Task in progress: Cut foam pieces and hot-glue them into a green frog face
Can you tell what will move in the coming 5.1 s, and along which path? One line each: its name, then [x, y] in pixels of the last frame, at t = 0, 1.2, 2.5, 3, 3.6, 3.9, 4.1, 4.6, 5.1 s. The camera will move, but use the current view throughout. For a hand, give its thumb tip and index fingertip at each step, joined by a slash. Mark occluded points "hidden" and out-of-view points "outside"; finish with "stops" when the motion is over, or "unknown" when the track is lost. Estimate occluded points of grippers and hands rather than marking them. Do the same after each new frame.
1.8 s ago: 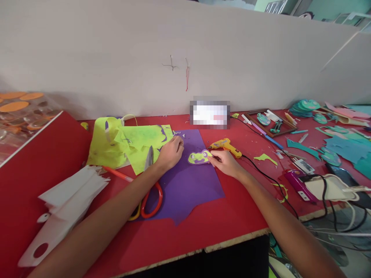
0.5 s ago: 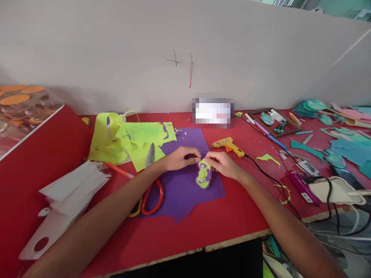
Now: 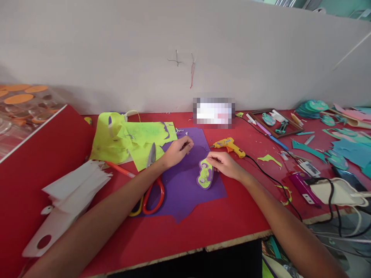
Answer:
green and purple foam frog face: [205, 174] [202, 174] [200, 150] [202, 147] [202, 148] [202, 148] [202, 151] stops
left hand: [192, 144]/[190, 149] [203, 159]/[199, 161] [196, 144]/[200, 145] [198, 147]/[194, 148] [197, 147]/[194, 148] [197, 147]/[195, 148] [198, 149]/[196, 150] stops
right hand: [206, 159]/[211, 166] [202, 158]/[208, 165] [209, 150]/[213, 151] [210, 148]/[214, 150] [210, 149]/[212, 151] [210, 149]/[212, 150] [208, 150]/[209, 152] stops

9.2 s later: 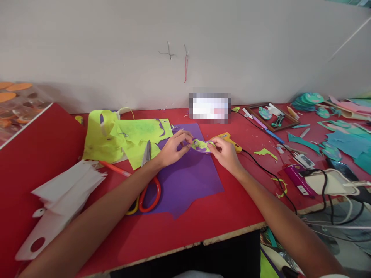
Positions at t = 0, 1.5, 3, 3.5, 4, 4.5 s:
green and purple foam frog face: [202, 145] [201, 147] [197, 157] stops
left hand: [191, 146]/[193, 145] [188, 140]/[187, 147] [190, 140]/[174, 146] [187, 138]/[180, 144] [186, 136]/[180, 142] [187, 145]/[187, 143]
right hand: [208, 144]/[210, 148] [207, 145]/[208, 149] [212, 145]/[206, 148] [216, 144]/[209, 146] [221, 141]/[214, 142] [222, 140]/[216, 141]

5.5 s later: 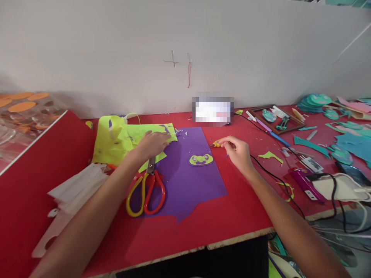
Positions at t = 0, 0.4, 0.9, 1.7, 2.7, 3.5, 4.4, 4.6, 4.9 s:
red and yellow scissors: [150, 170] [150, 170] [150, 170] [150, 170] [150, 170] [147, 169] [195, 163] [192, 162] [200, 150]
curled lime green foam sheet: [110, 141] [110, 141] [110, 140] [109, 148] [112, 143] stops
left hand: [168, 142]/[171, 138] [164, 135]/[167, 132] [149, 131]/[148, 127] [151, 132]/[145, 132] [135, 185]/[120, 192] [143, 188]/[141, 197] [208, 200]/[207, 210] [196, 193]/[194, 201] [138, 148]/[157, 135]
right hand: [226, 143]/[219, 145] [224, 144]/[218, 146] [224, 144]/[218, 146] [222, 146]/[216, 147] [220, 148]/[214, 149] [209, 168]/[202, 172] [191, 194]/[192, 184] [190, 179]/[196, 174] [198, 166]/[204, 171]

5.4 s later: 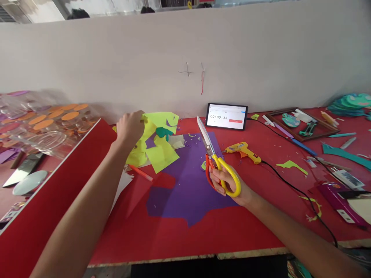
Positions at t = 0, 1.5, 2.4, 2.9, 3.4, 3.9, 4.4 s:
red and yellow scissors: [212, 154] [209, 164] [195, 148] [206, 150] [202, 154] stops
curled lime green foam sheet: [137, 147] [128, 148] [122, 149] stops
wide lime green foam sheet with cutouts: [159, 120] [151, 128] [143, 129] stops
purple foam strip: hidden hidden [162, 129] [186, 109] [190, 112] [190, 106] [196, 113]
left hand: [140, 121]/[142, 116] [153, 143]/[157, 142] [154, 137]/[155, 139] [186, 123]/[182, 129] [187, 123]/[185, 130] [187, 123]/[187, 130] [191, 127]/[191, 135]
right hand: [211, 168]/[215, 176] [215, 174]/[213, 184] [205, 153]/[195, 171] [207, 158]/[197, 163] [196, 163]/[198, 168] [196, 164]/[201, 170] [197, 163]/[199, 167]

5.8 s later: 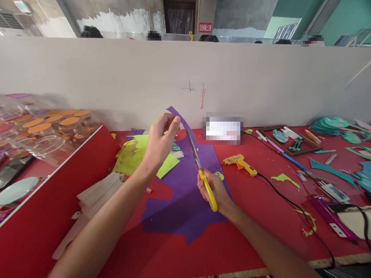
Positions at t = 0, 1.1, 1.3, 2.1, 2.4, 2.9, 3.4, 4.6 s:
purple foam strip: [185, 125] [181, 127] [181, 127] [179, 130] [179, 130] [171, 127] [168, 136] [196, 144]
left hand: [180, 119]/[179, 128] [179, 124]/[174, 131] [178, 124]/[173, 131] [178, 123]/[173, 131] [176, 124]/[172, 131] [166, 117]/[164, 125] [172, 122]/[165, 128] [194, 135]/[190, 143]

